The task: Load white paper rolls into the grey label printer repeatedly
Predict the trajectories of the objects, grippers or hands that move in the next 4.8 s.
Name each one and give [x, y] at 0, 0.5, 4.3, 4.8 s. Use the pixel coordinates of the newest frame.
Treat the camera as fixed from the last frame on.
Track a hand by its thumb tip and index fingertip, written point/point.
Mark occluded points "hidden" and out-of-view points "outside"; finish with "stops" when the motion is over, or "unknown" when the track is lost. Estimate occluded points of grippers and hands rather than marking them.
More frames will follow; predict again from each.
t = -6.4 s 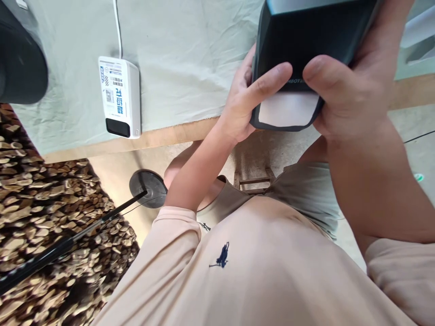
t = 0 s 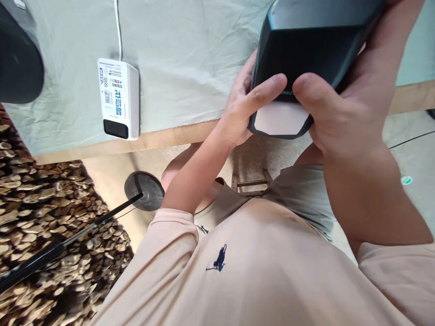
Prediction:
white paper roll: [281, 118] [285, 106] hidden hidden
left hand: [276, 77]/[296, 34] [253, 62]/[277, 56] [281, 67]/[300, 48] [279, 65]/[298, 45]
right hand: [318, 79]/outside [329, 77]/outside unknown

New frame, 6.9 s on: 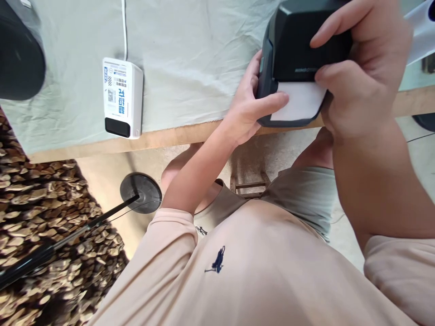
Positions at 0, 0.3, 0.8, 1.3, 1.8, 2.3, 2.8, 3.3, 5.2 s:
grey label printer: [302, 63] [307, 72] [312, 69] [303, 69] [304, 60] [310, 53] [297, 56] [296, 48] [298, 61]
white paper roll: [299, 98] [292, 114] [299, 107] [287, 108] [289, 91] [306, 67] [335, 26] hidden [342, 8]
left hand: [270, 83]/[280, 42] [291, 73]/[307, 41] [294, 67]/[319, 22] [252, 80]/[254, 78] [253, 67]/[269, 67] [286, 58]/[301, 40] [272, 62]/[286, 42] [264, 53]/[285, 40] [279, 57]/[286, 39]
right hand: [334, 62]/[323, 24] [319, 81]/outside [331, 74]/outside unknown

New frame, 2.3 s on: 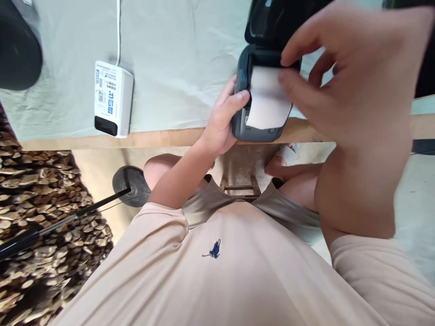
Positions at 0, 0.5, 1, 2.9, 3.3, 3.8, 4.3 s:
grey label printer: [267, 86] [260, 85] [256, 80] [260, 90] [259, 91] [259, 88] [264, 82]
white paper roll: [268, 95] [281, 70] hidden [282, 59] [259, 81] [261, 90] [266, 93]
left hand: [246, 88]/[261, 74] [238, 88]/[252, 71] [229, 81]/[248, 72] [242, 86]/[251, 70] [239, 89]/[246, 73] [251, 103]/[253, 77] [256, 118]/[247, 66]

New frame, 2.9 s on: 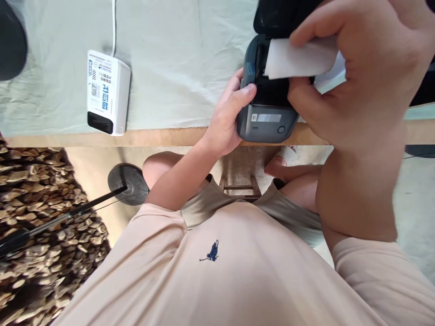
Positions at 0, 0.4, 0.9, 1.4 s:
grey label printer: [271, 91] [271, 92] [271, 88] [275, 82]
white paper roll: [300, 57] [270, 80] [273, 90] [276, 94]
left hand: [252, 85]/[262, 68] [249, 89]/[257, 72] [261, 104]/[265, 76] [265, 120]/[257, 64]
right hand: [322, 80]/[299, 41] [297, 89]/[290, 72] [300, 108]/[300, 70] outside

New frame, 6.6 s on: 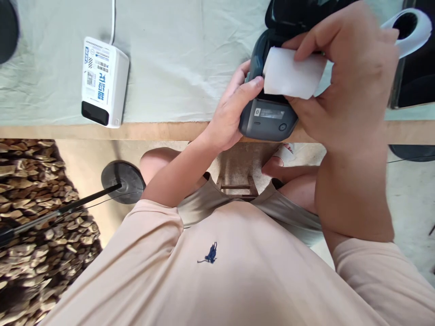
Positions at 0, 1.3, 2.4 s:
grey label printer: [275, 91] [285, 84] [283, 86]
white paper roll: [292, 72] [283, 93] [272, 118]
left hand: [258, 79]/[274, 62] [270, 108]/[274, 62] [266, 89]/[279, 52]
right hand: [303, 85]/[301, 57] [368, 50]/outside [304, 89]/[312, 28]

